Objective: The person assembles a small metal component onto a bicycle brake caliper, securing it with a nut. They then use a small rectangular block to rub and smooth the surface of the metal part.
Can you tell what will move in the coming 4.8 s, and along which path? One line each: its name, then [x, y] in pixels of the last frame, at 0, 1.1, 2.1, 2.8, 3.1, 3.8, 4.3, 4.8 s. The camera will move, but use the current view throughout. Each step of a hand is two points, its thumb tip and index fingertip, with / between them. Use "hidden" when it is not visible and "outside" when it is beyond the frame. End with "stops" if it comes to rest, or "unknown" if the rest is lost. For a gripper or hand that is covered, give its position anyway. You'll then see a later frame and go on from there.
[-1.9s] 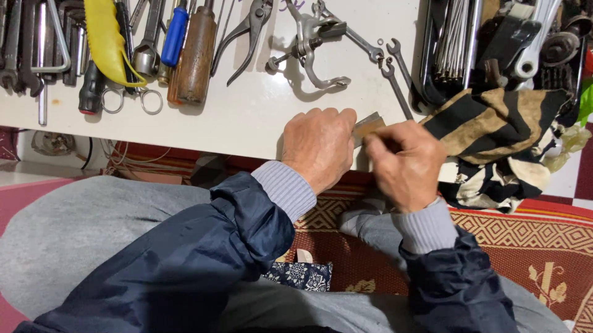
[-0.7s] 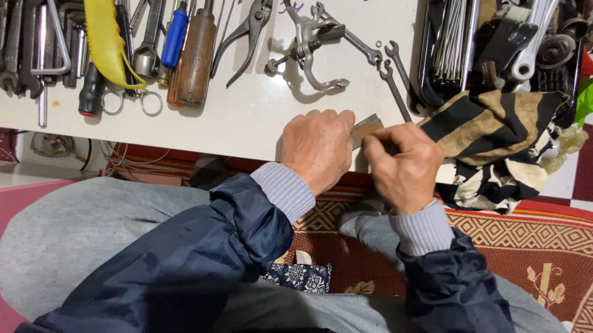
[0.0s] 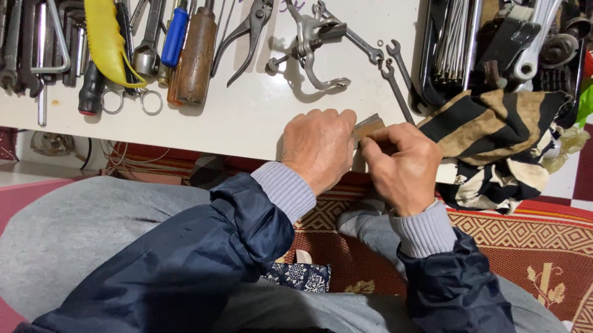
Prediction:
right hand: [366, 138]/[368, 139] [379, 133]/[380, 134] [377, 134]/[378, 125] [374, 138]/[377, 128] [371, 138]/[378, 128] [378, 132]/[383, 131] [365, 138]/[369, 137] [378, 132]/[382, 130]

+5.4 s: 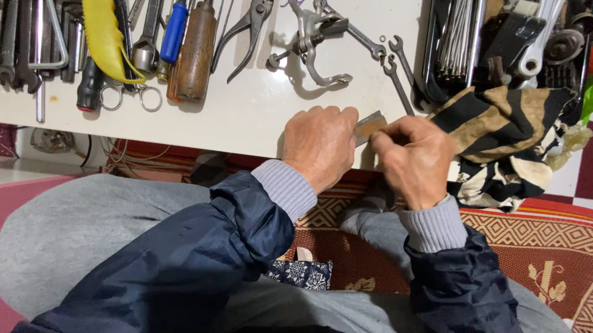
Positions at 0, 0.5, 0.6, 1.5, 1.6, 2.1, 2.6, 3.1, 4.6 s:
right hand: [378, 135]/[380, 135] [369, 137]/[372, 137] [370, 135]/[374, 136] [362, 131]/[368, 132] [378, 124]/[380, 125] [364, 130]/[367, 129] [379, 124]/[382, 125] [365, 127]/[370, 129] [370, 127]/[372, 126]

